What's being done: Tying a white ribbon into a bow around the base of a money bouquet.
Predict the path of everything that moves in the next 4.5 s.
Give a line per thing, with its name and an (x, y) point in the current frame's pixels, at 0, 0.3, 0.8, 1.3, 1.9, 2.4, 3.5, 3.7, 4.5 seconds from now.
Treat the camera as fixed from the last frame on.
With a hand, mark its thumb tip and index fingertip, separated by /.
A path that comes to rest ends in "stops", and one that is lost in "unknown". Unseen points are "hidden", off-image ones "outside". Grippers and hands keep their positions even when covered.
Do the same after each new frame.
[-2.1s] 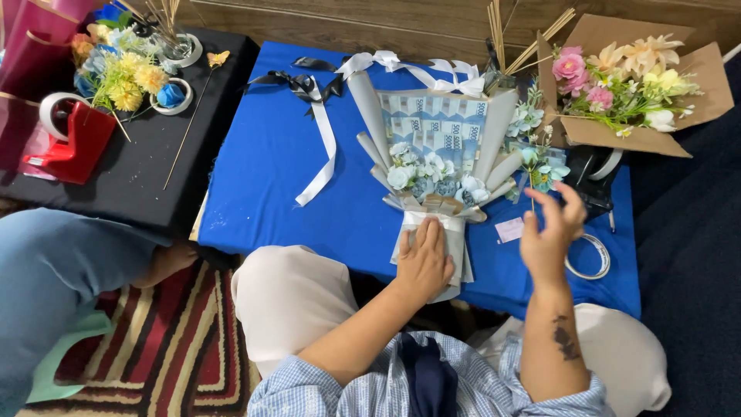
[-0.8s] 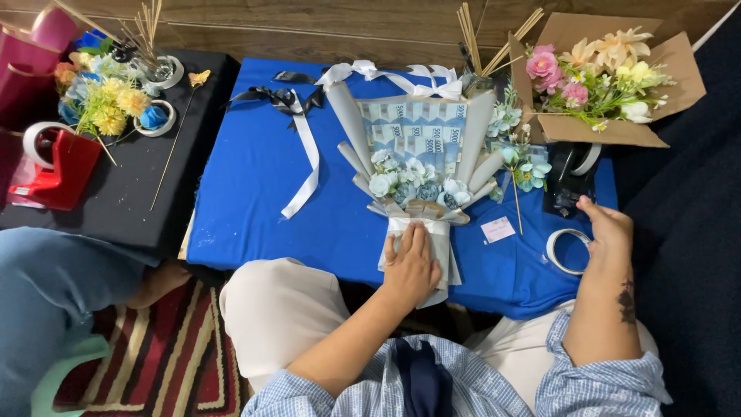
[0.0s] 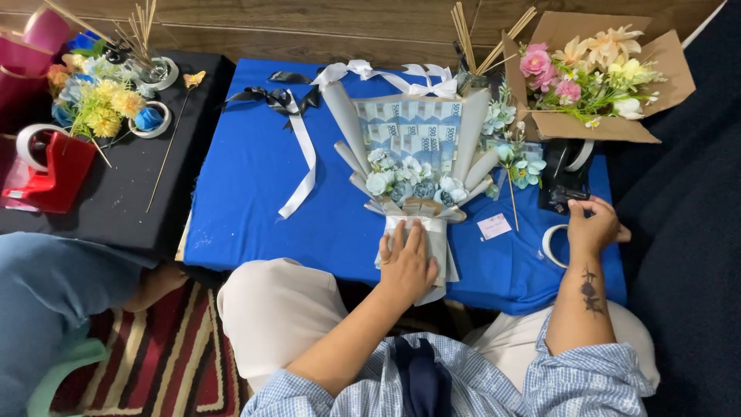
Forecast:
right hand: (572, 200)/(573, 207) (572, 196)/(576, 196) (438, 225)/(431, 191) (422, 223)/(417, 190) (420, 222)/(415, 192) (422, 222)/(421, 194) (444, 206)/(453, 185) (447, 235)/(443, 233) (442, 250)/(434, 227)

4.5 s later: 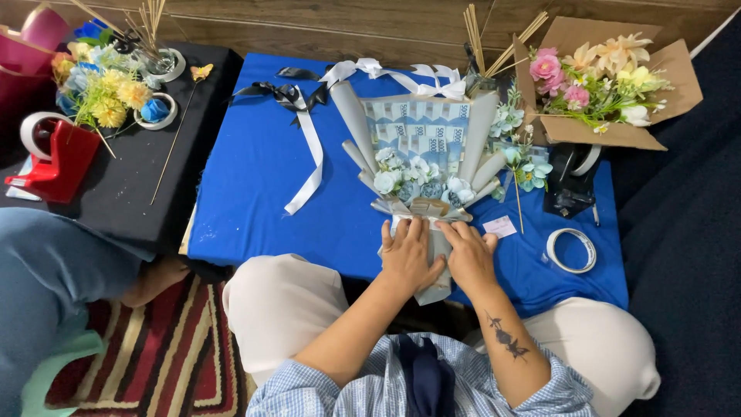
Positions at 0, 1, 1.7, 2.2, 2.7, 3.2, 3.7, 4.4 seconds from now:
money bouquet with blue flowers: (420, 173) (420, 173) (420, 173) (423, 162) (421, 144) (420, 145) (414, 147) (423, 144)
left hand: (441, 259)/(423, 223) (381, 226)/(386, 214) (388, 230)/(383, 219) (414, 239)/(399, 218) (419, 235)/(407, 222) (423, 234)/(401, 205) (429, 249)/(411, 208) (407, 264)/(396, 211)
right hand: (446, 248)/(438, 225) (471, 235)/(454, 225) (462, 226)/(467, 231) (432, 242)/(459, 220) (425, 253)/(445, 220) (423, 255)/(440, 224) (421, 258)/(438, 225) (429, 256)/(445, 223)

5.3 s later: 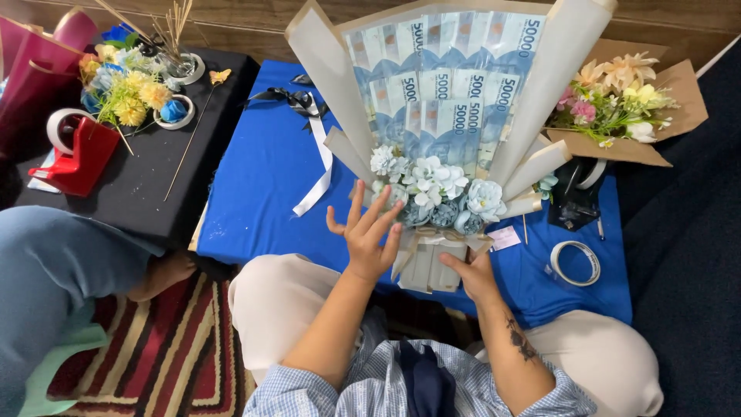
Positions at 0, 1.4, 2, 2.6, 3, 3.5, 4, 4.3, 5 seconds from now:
money bouquet with blue flowers: (438, 148) (428, 150) (442, 145) (439, 145) (419, 151) (428, 148) (429, 147) (430, 148) (441, 147)
left hand: (400, 224)/(407, 203) (440, 269)/(436, 236) (446, 269)/(451, 233) (429, 251)/(427, 214) (451, 271)/(468, 245) (453, 273)/(460, 235) (457, 274)/(462, 231) (435, 243)/(429, 195) (411, 229)/(406, 192)

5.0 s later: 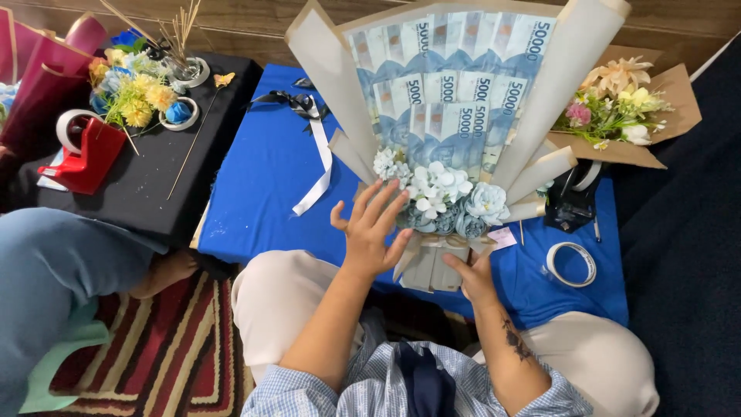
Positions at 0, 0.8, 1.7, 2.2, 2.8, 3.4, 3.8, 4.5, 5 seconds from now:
money bouquet with blue flowers: (445, 151) (449, 147) (437, 150) (427, 144) (398, 170) (398, 184) (408, 188) (414, 178) (414, 178)
left hand: (414, 230)/(409, 193) (397, 250)/(398, 201) (415, 251)/(411, 220) (414, 243)/(409, 222) (397, 240)/(386, 229) (391, 233)/(374, 232) (393, 247)/(368, 244) (314, 157)/(326, 153) (342, 97)/(353, 99)
right hand: (444, 255)/(465, 222) (445, 255)/(459, 227) (443, 252)/(457, 225) (436, 240)/(445, 227) (415, 255)/(420, 244) (423, 254)/(423, 252) (431, 254)/(440, 259) (471, 235)/(474, 235) (471, 236)/(475, 234)

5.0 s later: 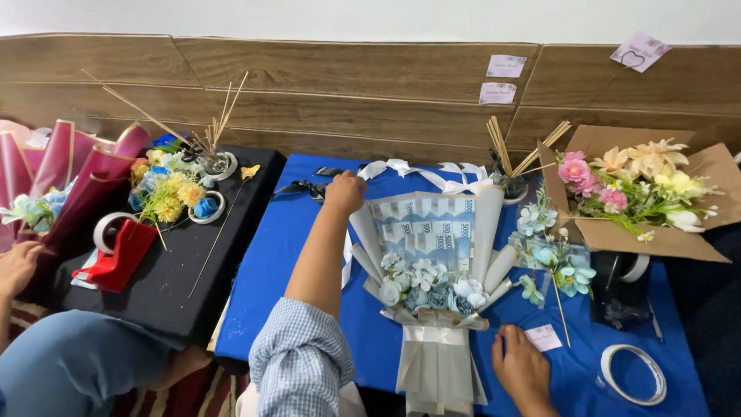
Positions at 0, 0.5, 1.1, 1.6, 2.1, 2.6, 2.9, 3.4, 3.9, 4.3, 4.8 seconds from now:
white ribbon bow: (387, 166) (387, 166) (410, 153) (433, 301) (468, 346) (477, 360) (474, 353) (474, 344) stops
left hand: (354, 190)/(366, 191) (379, 189)/(369, 181) (406, 155)/(398, 154) (435, 313)/(415, 292) (463, 357)/(456, 336) (472, 363)/(467, 354) (456, 336)/(462, 321) (449, 333)/(448, 311) stops
right hand: (498, 338)/(502, 335) (495, 338)/(497, 336) (494, 343)/(497, 340) (515, 332)/(520, 329) (469, 368)/(478, 351) (473, 384)/(487, 341) (485, 368)/(488, 353) (508, 349)/(507, 343) (513, 354)/(510, 352) stops

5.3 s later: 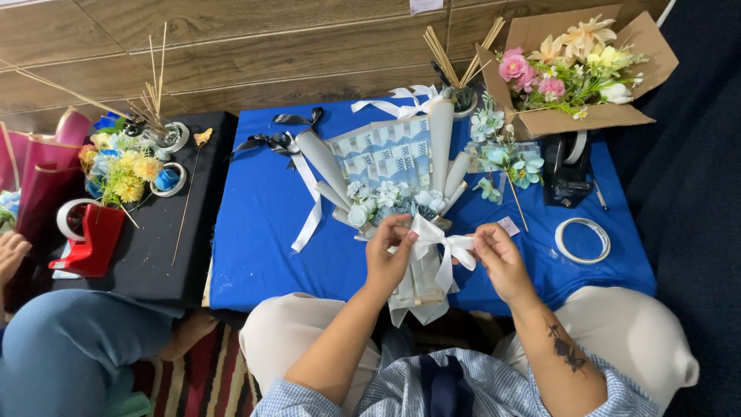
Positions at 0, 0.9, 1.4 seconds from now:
left hand: (415, 233)/(408, 218) (434, 260)/(431, 222) (431, 263)/(430, 216)
right hand: (480, 241)/(479, 238) (470, 243)/(477, 220) (462, 256)/(469, 222)

